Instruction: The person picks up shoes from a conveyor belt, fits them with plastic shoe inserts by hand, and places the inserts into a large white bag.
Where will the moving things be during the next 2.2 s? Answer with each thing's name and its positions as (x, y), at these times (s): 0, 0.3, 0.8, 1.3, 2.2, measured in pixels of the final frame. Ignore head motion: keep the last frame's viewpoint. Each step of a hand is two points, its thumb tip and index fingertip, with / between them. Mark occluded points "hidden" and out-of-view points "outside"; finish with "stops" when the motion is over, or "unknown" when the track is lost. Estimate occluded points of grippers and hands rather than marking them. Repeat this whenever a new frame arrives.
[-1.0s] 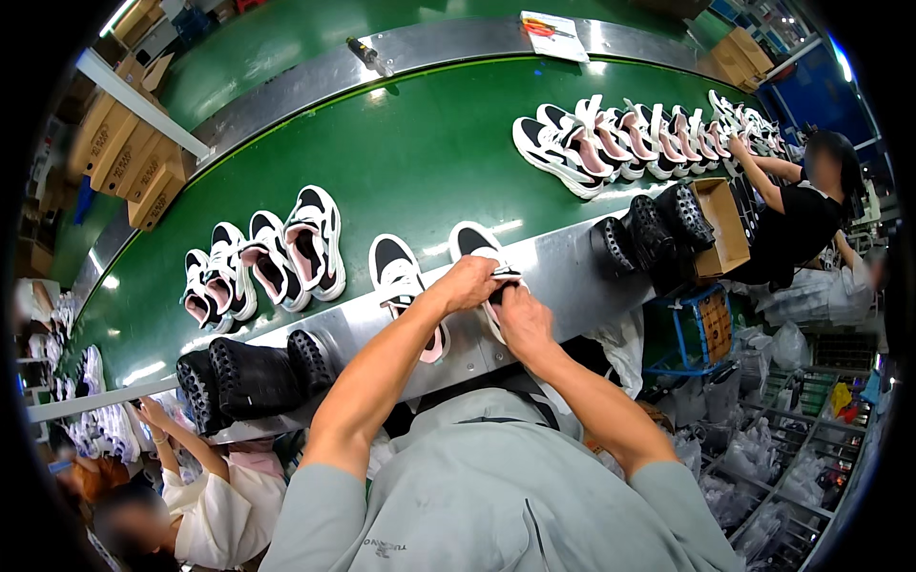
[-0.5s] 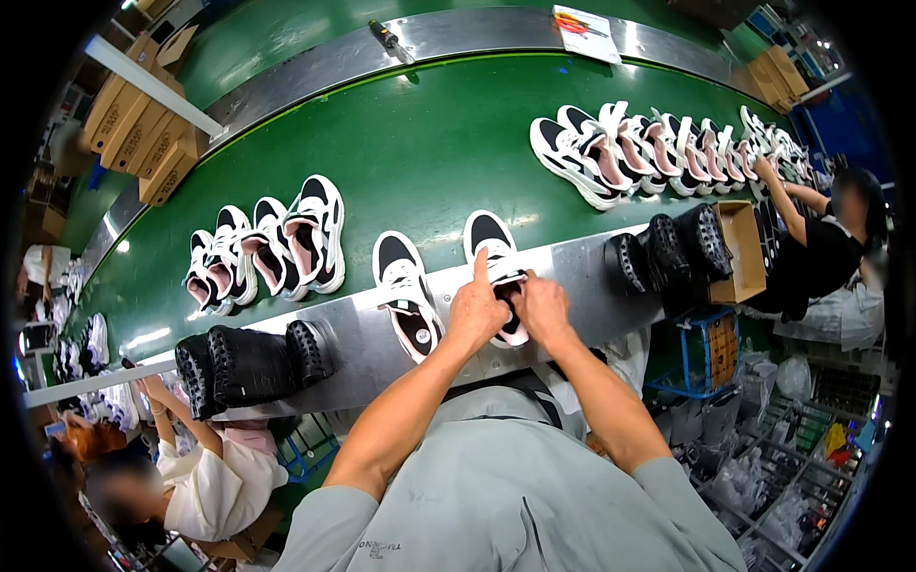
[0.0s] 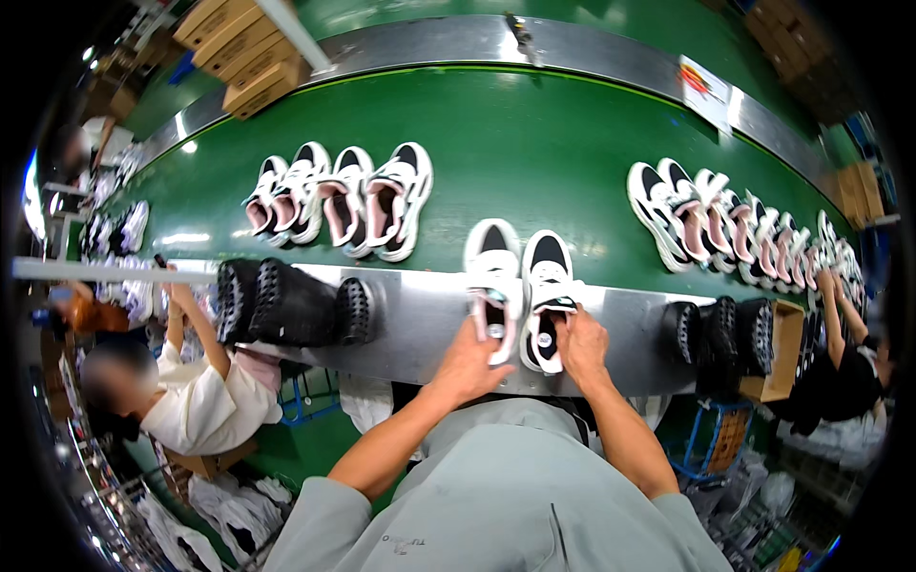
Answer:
black and white sneaker: (545, 300) (579, 299) stops
black and white sneaker: (492, 286) (527, 286) (527, 286) (527, 286) (516, 263)
black plastic shoe insert: (236, 300) (236, 300) (210, 290) (510, 367) (521, 286)
left hand: (510, 373)/(498, 348) (424, 342)/(409, 319) (244, 342)/(206, 337) (520, 334)/(520, 306) (516, 283)/(535, 264)
right hand: (561, 319)/(574, 315) (598, 345)/(616, 339) (516, 359)/(528, 342) (507, 391)/(518, 378) (526, 311)/(534, 304)

